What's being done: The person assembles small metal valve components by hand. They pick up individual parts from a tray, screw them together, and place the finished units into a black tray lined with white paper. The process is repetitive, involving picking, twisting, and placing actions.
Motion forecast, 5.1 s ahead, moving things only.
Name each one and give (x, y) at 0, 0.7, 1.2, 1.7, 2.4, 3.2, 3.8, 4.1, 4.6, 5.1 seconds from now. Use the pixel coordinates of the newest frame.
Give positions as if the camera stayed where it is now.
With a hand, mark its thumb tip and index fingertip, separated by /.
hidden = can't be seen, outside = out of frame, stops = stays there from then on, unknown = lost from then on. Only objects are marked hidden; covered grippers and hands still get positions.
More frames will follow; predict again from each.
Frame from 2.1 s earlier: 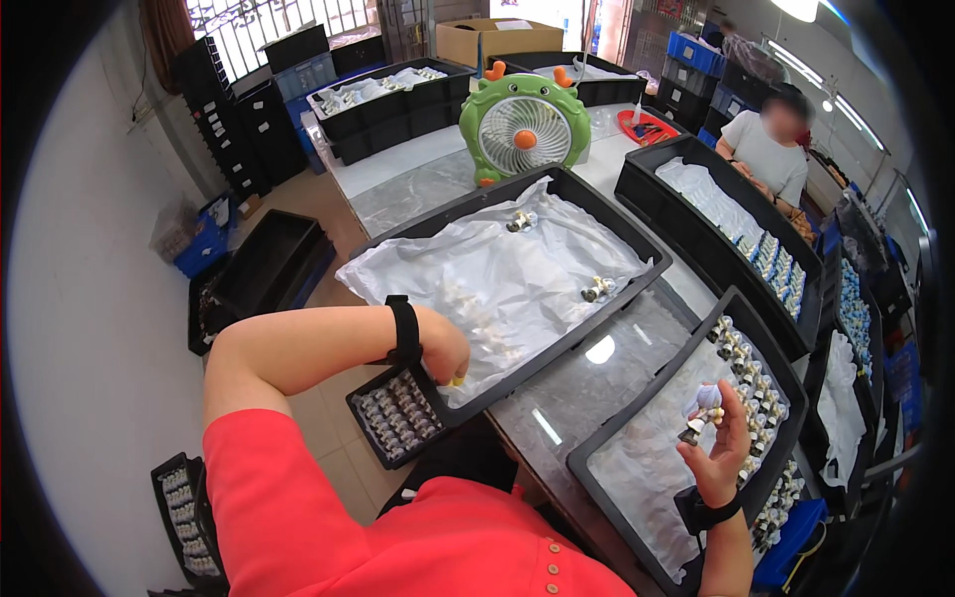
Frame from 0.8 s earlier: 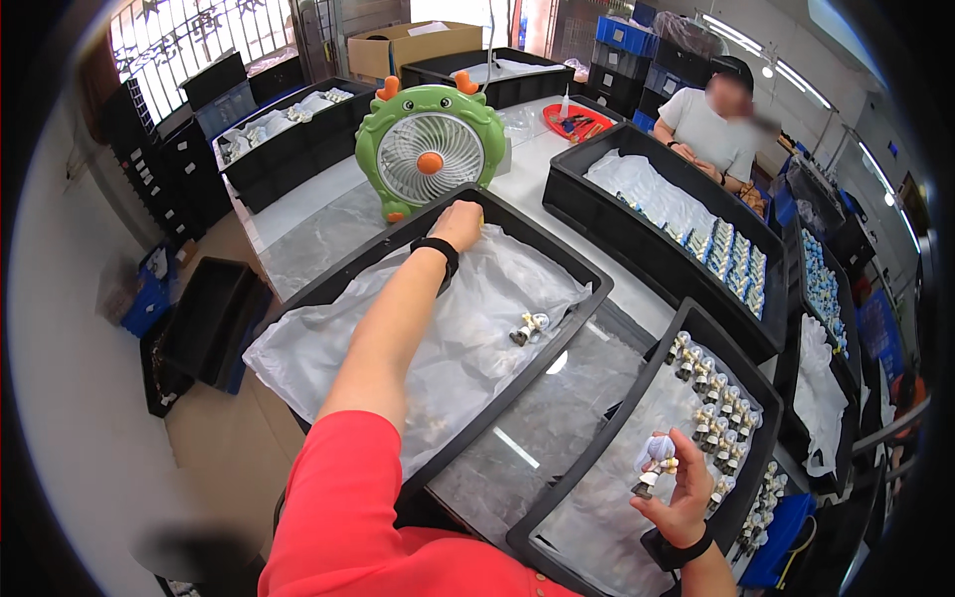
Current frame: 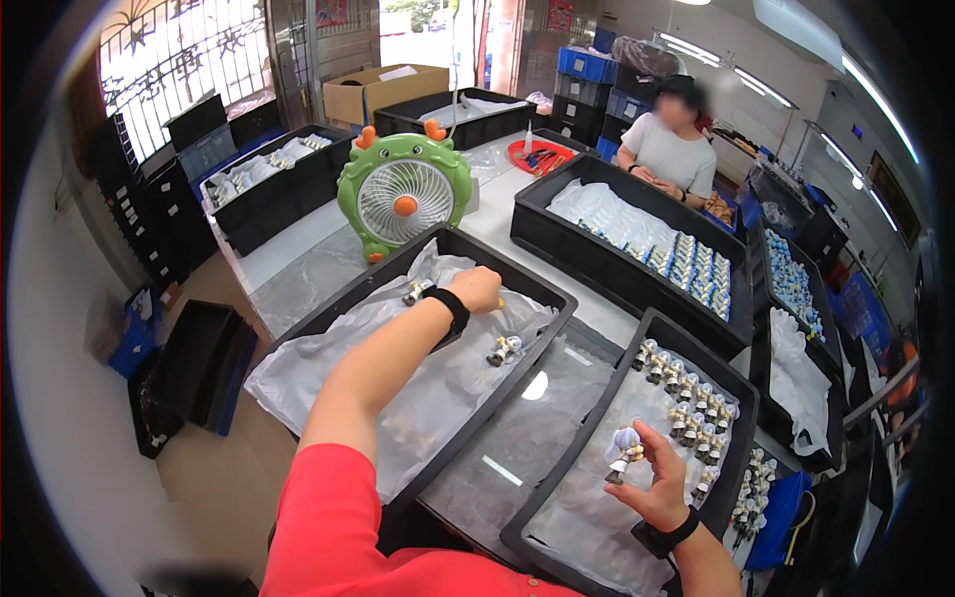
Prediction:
white-haired figurine in white and gold outfit: (624, 454) (600, 517) (587, 513) (591, 492) (597, 493) (614, 468) (618, 470) (615, 469) (620, 465) (610, 464)
left hand: (497, 309)/(489, 292) (609, 453)/(624, 450) (600, 471)/(613, 470) (580, 461)/(600, 455) (592, 480)/(609, 465) (462, 363)/(465, 332) (487, 349)/(473, 329) (486, 345)/(474, 317) (609, 468)/(597, 443) (600, 466)/(604, 455)
right hand: (604, 488)/(637, 425) (582, 552)/(612, 484) (579, 550)/(604, 482) (583, 532)/(607, 462) (584, 531)/(605, 459) (601, 508)/(624, 435) (600, 507)/(629, 436) (600, 505)/(627, 436) (605, 499)/(632, 433) (597, 496)/(623, 434)

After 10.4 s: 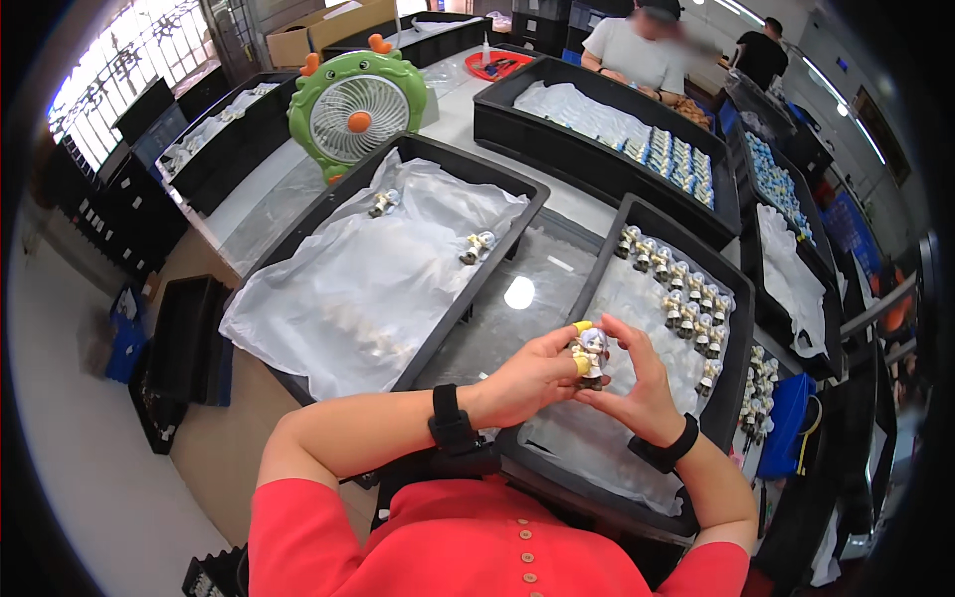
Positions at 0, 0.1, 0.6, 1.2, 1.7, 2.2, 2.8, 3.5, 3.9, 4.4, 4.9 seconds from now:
left hand: (587, 359)/(603, 329) (589, 363)/(605, 329) (591, 365)/(605, 332) (586, 356)/(601, 326) (582, 342)/(600, 321) (589, 345)/(596, 320) (585, 349)/(602, 333) (593, 365)/(598, 325) (591, 359)/(602, 336) (583, 334)/(613, 341) (571, 335)/(605, 329)
right hand: (587, 397)/(609, 320) (586, 397)/(610, 319) (588, 397)/(608, 324) (586, 397)/(604, 325) (590, 395)/(609, 319) (595, 394)/(612, 311) (593, 385)/(606, 320) (598, 385)/(611, 334) (592, 387)/(637, 318) (588, 394)/(644, 303) (582, 399)/(635, 307)

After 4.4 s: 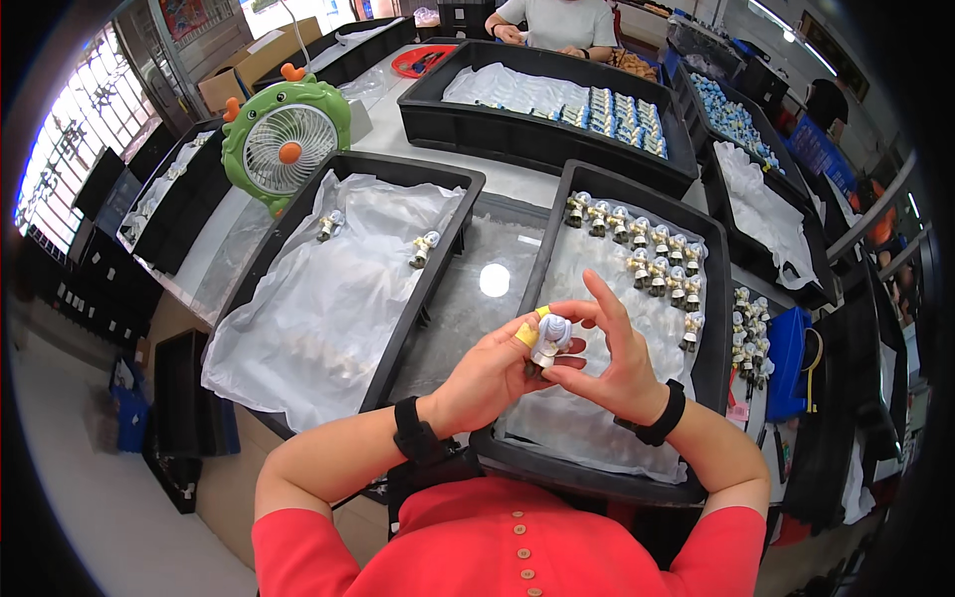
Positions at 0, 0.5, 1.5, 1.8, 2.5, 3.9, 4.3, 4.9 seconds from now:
white-haired figurine in white and gold outfit: (548, 343) (537, 336) (538, 334) (538, 334) (533, 325) (554, 446) (746, 573) outside
left hand: (532, 318)/(570, 317) (522, 321)/(559, 306) (518, 317)/(546, 293) (518, 316)/(545, 296) (514, 310)/(529, 290) (571, 478)/(573, 443) (567, 476)/(577, 433) (547, 427)/(557, 395)
right hand: (554, 376)/(589, 272) (550, 382)/(581, 279) (551, 373)/(573, 286) (552, 373)/(570, 294) (553, 363)/(563, 341) (582, 486)/(595, 480) (734, 582)/(750, 573) outside

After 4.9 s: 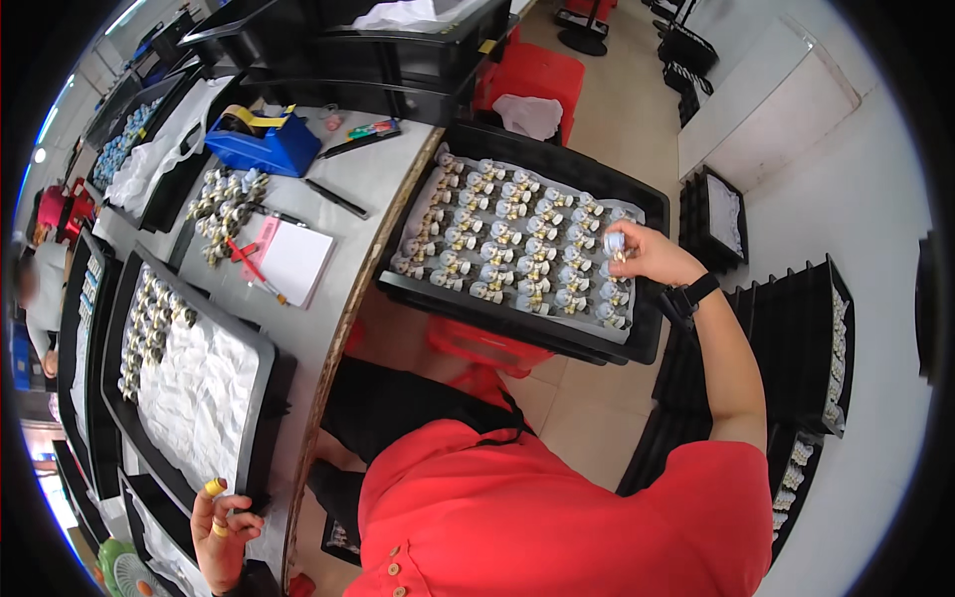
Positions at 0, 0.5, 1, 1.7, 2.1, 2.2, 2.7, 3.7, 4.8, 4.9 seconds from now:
white-haired figurine in white and gold outfit: (616, 251) (612, 332) (611, 324) (609, 314) hidden hidden hidden hidden hidden hidden
white-haired figurine in white and gold outfit: (184, 315) (184, 315) (184, 315) (184, 315) (184, 315) (184, 315) (184, 315) (180, 429) (198, 447) (198, 447)
left hand: (213, 511)/(214, 477) (213, 515)/(213, 474) (205, 504)/(207, 474) (208, 506)/(209, 473) (232, 535)/(224, 490) unknown
right hand: (612, 269)/(603, 242) (621, 347)/(604, 333) (589, 330)/(581, 308) (624, 326)/(634, 305) (608, 316)/(610, 290) (468, 248)/(462, 235) (208, 289)/(185, 276) (176, 462)/(134, 459) (194, 468)/(133, 459) (193, 468)/(133, 459)

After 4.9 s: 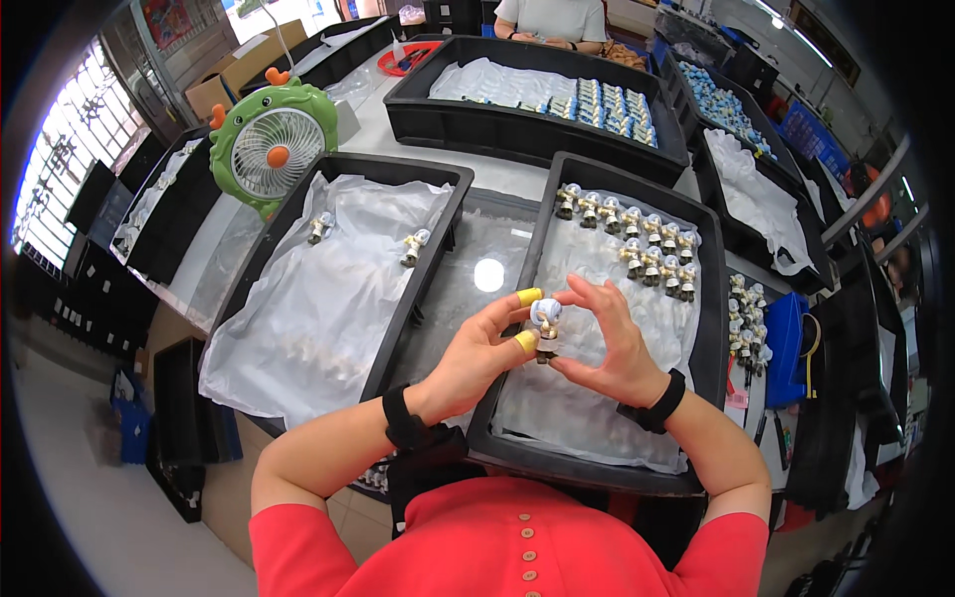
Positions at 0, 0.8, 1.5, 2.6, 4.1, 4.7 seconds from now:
left hand: (535, 333)/(541, 295) (531, 322)/(544, 298) (530, 318)/(558, 304) (547, 349)/(564, 310) (522, 305)/(550, 308) (549, 324)/(552, 302)
right hand: (562, 364)/(571, 279) (555, 371)/(575, 276) (547, 380)/(581, 275) (545, 375)/(570, 291) (567, 349)/(582, 292) (573, 348)/(578, 321)

